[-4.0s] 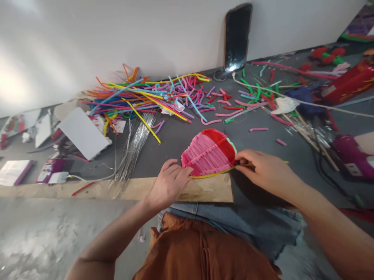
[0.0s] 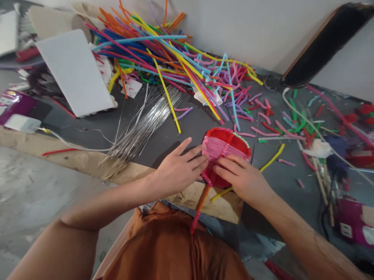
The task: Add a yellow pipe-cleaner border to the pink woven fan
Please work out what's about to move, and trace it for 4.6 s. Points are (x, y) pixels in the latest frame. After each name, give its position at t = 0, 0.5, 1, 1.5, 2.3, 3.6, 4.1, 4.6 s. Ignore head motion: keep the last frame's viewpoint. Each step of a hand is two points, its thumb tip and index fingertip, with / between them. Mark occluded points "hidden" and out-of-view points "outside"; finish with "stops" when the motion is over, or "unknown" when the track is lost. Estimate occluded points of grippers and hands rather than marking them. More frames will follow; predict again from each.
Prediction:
left hand: (202, 175)/(207, 165) (202, 173)/(207, 165) (200, 174)/(210, 165) (198, 178)/(205, 172) (206, 183)/(210, 178) (205, 182)/(210, 180) (204, 178)/(208, 179) (198, 192)/(201, 193)
right hand: (224, 174)/(212, 170) (228, 166)/(217, 165) (235, 171)/(216, 167) (225, 179)/(211, 176) (228, 188)/(225, 182) (232, 187)/(224, 183) (227, 188)/(217, 185) (254, 211)/(250, 203)

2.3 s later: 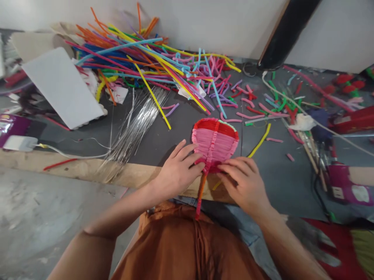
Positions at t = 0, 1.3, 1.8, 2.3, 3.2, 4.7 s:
pink and red woven fan: (214, 144) (215, 144) (215, 141) (215, 145) (222, 145) (211, 148)
left hand: (201, 171)/(204, 165) (200, 170)/(205, 168) (198, 166)/(202, 167) (194, 180)/(197, 181) (219, 177)/(211, 184) (210, 180)/(202, 183)
right hand: (221, 171)/(218, 166) (225, 170)/(217, 167) (221, 172)/(211, 171) (247, 188)/(241, 180) (206, 222)/(195, 224) (207, 222)/(203, 231)

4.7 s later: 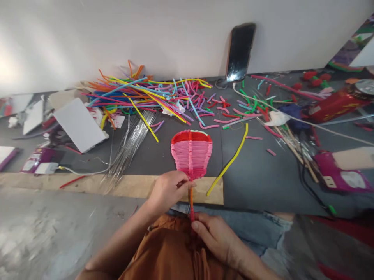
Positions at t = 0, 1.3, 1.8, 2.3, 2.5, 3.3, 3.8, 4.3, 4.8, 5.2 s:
yellow pipe cleaner: (231, 162) (234, 165) (232, 163) (232, 162) (234, 161) (235, 154) (238, 160) (236, 161) (235, 162) (235, 165)
left hand: (193, 183)/(187, 187) (183, 187)/(193, 182) (183, 185)/(193, 181) (184, 188)/(194, 185) (184, 188)/(194, 184) (193, 176)/(194, 178) (194, 175)/(194, 178) (192, 176)/(193, 177) (192, 173)/(194, 177) (181, 179)/(193, 179)
right hand: (193, 224)/(191, 235) (206, 177)/(200, 178) (206, 175)/(200, 177) (206, 174)/(200, 177) (208, 172)/(201, 176) (213, 169)/(205, 173) (210, 174)/(204, 174) (208, 173)/(202, 176) (207, 175)/(200, 178) (205, 179)/(201, 178)

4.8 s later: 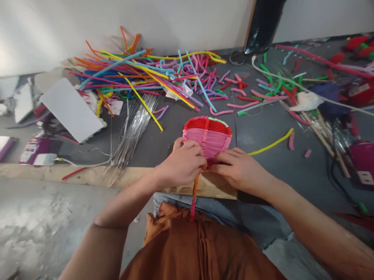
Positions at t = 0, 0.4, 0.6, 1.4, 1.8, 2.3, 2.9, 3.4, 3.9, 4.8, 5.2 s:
pink and red woven fan: (207, 142) (207, 143) (207, 144) (206, 143) (206, 142) (206, 141) (206, 142) (206, 139) (225, 128) (224, 127) (218, 148)
yellow pipe cleaner: (251, 154) (252, 157) (252, 158) (252, 159) (257, 154) (260, 151) (260, 155) (261, 148) (279, 132) (240, 84) (231, 108)
left hand: (201, 165)/(203, 170) (189, 172)/(203, 173) (189, 178)/(205, 177) (192, 181)/(201, 176) (195, 181)/(203, 175) (194, 178)/(203, 174) (205, 172)/(204, 171) (204, 166)/(205, 166) (211, 160)/(215, 162) (222, 111)/(222, 88) (221, 122)/(224, 109)
right hand: (218, 168)/(210, 171) (216, 172)/(211, 171) (218, 170)/(211, 171) (217, 171)/(210, 170) (225, 166)/(214, 167) (226, 163)/(216, 166) (222, 166)/(219, 167) (219, 161)/(215, 160) (240, 154)/(227, 153) (270, 94)/(247, 91) (251, 107)/(234, 110)

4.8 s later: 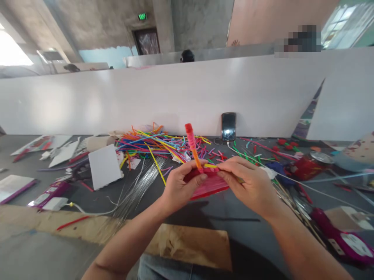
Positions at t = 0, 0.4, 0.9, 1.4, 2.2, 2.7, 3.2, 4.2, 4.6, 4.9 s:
pink and red woven fan: (207, 184) (207, 197) (207, 196) (208, 196) (205, 196) (206, 196) (206, 195) (205, 197) (206, 193) (209, 196)
yellow pipe cleaner: (212, 166) (211, 175) (211, 177) (210, 177) (210, 177) (209, 177) (212, 177) (222, 183) (216, 178) (217, 178)
left hand: (206, 176)/(206, 165) (208, 181)/(210, 174) (209, 182)/(212, 175) (209, 183)/(211, 177) (204, 181)/(207, 176) (204, 180)/(206, 177) (204, 178)/(203, 176) (206, 179)/(207, 182) (202, 174)/(202, 177) (200, 175)/(200, 179)
right hand: (223, 172)/(214, 169) (220, 175)/(213, 176) (218, 177)/(214, 178) (216, 176)/(211, 179) (217, 175)/(211, 177) (216, 175)/(210, 178) (219, 179)/(215, 180) (217, 183)/(213, 183) (220, 181)/(216, 179) (221, 182)/(216, 179)

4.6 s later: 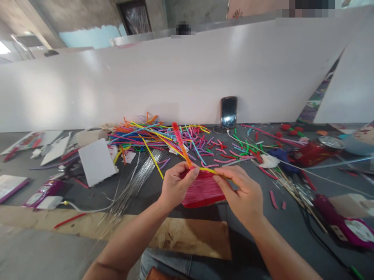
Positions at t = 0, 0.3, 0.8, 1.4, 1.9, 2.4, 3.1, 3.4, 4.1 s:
pink and red woven fan: (203, 189) (206, 192) (205, 198) (203, 200) (203, 200) (201, 204) (205, 203) (204, 199) (206, 207)
yellow pipe cleaner: (214, 172) (214, 172) (212, 177) (215, 181) (213, 183) (211, 189) (210, 180) (212, 181) (213, 183)
left hand: (198, 168)/(199, 171) (196, 169)/(197, 173) (195, 177)/(196, 177) (196, 182)/(201, 184) (201, 193)/(204, 180) (206, 189)/(204, 188) (216, 192)/(212, 180) (199, 183)/(202, 181) (203, 183)/(203, 189)
right hand: (218, 176)/(214, 173) (220, 177)/(214, 174) (220, 185)/(210, 180) (221, 189)/(214, 183) (219, 191)/(211, 186) (216, 194)/(207, 192) (223, 187)/(210, 182) (222, 189)/(214, 184) (223, 191)/(214, 186)

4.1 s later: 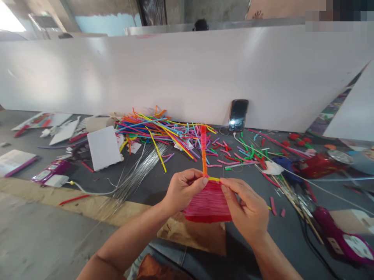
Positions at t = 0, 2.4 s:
pink and red woven fan: (208, 202) (174, 176)
yellow pipe cleaner: (217, 180) (189, 146)
left hand: (208, 179)/(206, 185) (157, 161)/(154, 161)
right hand: (226, 189)/(219, 183) (299, 171)/(298, 167)

